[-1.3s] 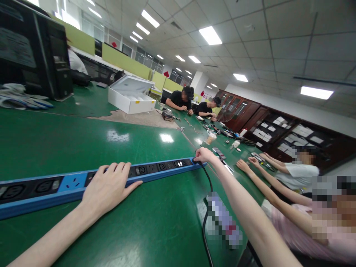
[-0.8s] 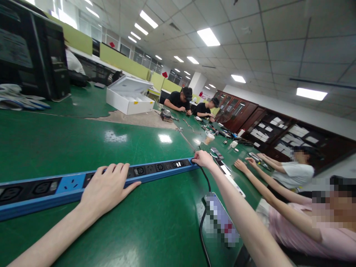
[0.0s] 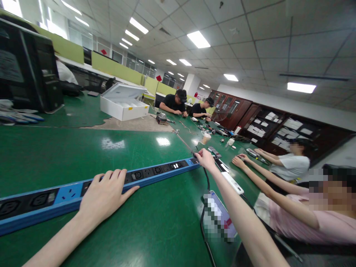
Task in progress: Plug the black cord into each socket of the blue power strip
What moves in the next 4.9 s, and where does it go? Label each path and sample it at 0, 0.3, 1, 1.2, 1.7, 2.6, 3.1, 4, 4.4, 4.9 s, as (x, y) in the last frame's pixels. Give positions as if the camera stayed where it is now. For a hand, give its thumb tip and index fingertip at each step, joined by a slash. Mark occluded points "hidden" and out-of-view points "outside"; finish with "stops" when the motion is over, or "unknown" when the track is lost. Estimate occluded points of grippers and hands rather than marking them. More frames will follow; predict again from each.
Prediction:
black power cord with plug: (196, 156) (208, 152) (169, 155) (167, 157) (185, 144) (194, 156) (194, 155) (195, 158) stops
left hand: (137, 185)/(127, 171) (138, 186)/(128, 171) (179, 199)/(185, 194) (181, 195)/(181, 216) (159, 174)/(166, 178) (153, 185)/(151, 190) (130, 182)/(123, 170) (130, 186)/(121, 177) stops
right hand: (196, 154)/(199, 155) (208, 151)/(209, 152) (170, 153)/(166, 151) (169, 153)/(163, 152) (189, 148)/(187, 144) (195, 156)/(197, 155) (194, 155)/(196, 155) (195, 158)/(197, 158) stops

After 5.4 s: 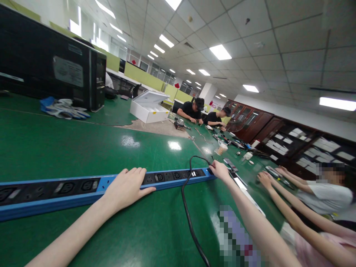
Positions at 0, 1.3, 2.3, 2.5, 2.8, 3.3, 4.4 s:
black power cord with plug: (211, 167) (218, 158) (217, 167) stops
left hand: (155, 187)/(147, 176) (154, 188)/(145, 177) (155, 188)/(145, 177) (155, 188)/(145, 177) (155, 188)/(145, 178) (154, 188)/(145, 177) (169, 186)/(167, 170)
right hand: (211, 166)/(214, 167) (217, 159)/(220, 161) (217, 165)/(218, 166) (218, 167)/(219, 167) (219, 169)/(219, 168) (218, 167)/(221, 170) (216, 167)/(219, 168)

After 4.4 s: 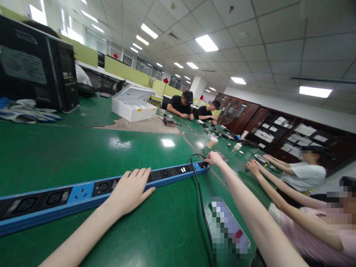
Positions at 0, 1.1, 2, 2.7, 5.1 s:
black power cord with plug: (206, 162) (206, 162) (205, 161) (206, 160) outside
left hand: (154, 185)/(153, 169) (191, 175)/(188, 162) stops
right hand: (206, 161)/(208, 161) (206, 161)/(208, 160) (205, 161)/(207, 161) (206, 160)/(208, 160) outside

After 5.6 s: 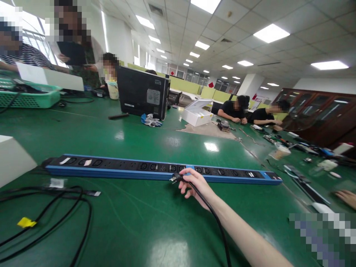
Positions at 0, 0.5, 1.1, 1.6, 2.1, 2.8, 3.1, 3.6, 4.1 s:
black power cord with plug: (176, 178) (203, 131) (122, 136) (104, 161) (107, 161) (106, 160) (99, 162) (95, 164) (96, 164)
right hand: (185, 175)/(181, 172) (210, 131)/(205, 131) (120, 132)/(123, 132) (102, 157)/(105, 165) (102, 158)/(107, 163) (103, 155)/(105, 161) (99, 157)/(103, 161) (97, 159)/(104, 156) (99, 159)/(103, 156)

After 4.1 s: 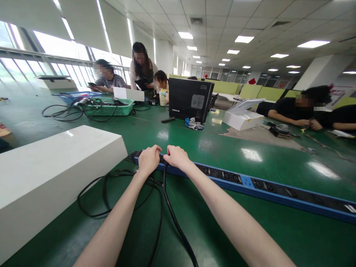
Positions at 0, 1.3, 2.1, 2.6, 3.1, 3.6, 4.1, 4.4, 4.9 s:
black power cord with plug: (165, 161) (164, 161) (185, 152) (188, 150) (195, 140) (264, 75) (189, 150) (180, 158) (178, 161)
left hand: (158, 151)/(160, 151) (160, 152)/(162, 153) (160, 151)/(162, 153) (167, 148)/(168, 148) (202, 147)/(199, 141) (190, 146)/(191, 137) (165, 152)/(167, 153) stops
right hand: (167, 157)/(169, 155) (172, 162)/(169, 161) (185, 155)/(183, 148) (187, 153)/(185, 146) (209, 143)/(199, 136) (266, 77)/(262, 86) (195, 149)/(192, 147) (183, 156)/(181, 158) (179, 158)/(179, 159)

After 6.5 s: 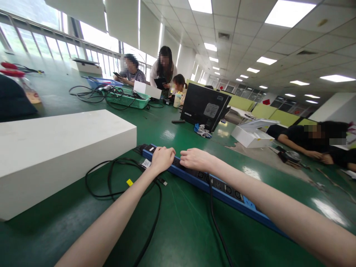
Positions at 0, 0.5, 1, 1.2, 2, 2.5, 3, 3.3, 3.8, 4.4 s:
black power cord with plug: (183, 165) (184, 166) (184, 165) (186, 162) (212, 159) (196, 169) (195, 167) (194, 168) stops
right hand: (184, 165)/(187, 166) (184, 166)/(187, 167) (187, 163)/(186, 162) (188, 162)/(186, 161) (217, 160)/(214, 159) (199, 167)/(198, 168) (197, 165)/(197, 167) (196, 167)/(196, 167) (194, 170)/(196, 170) (192, 172)/(194, 173)

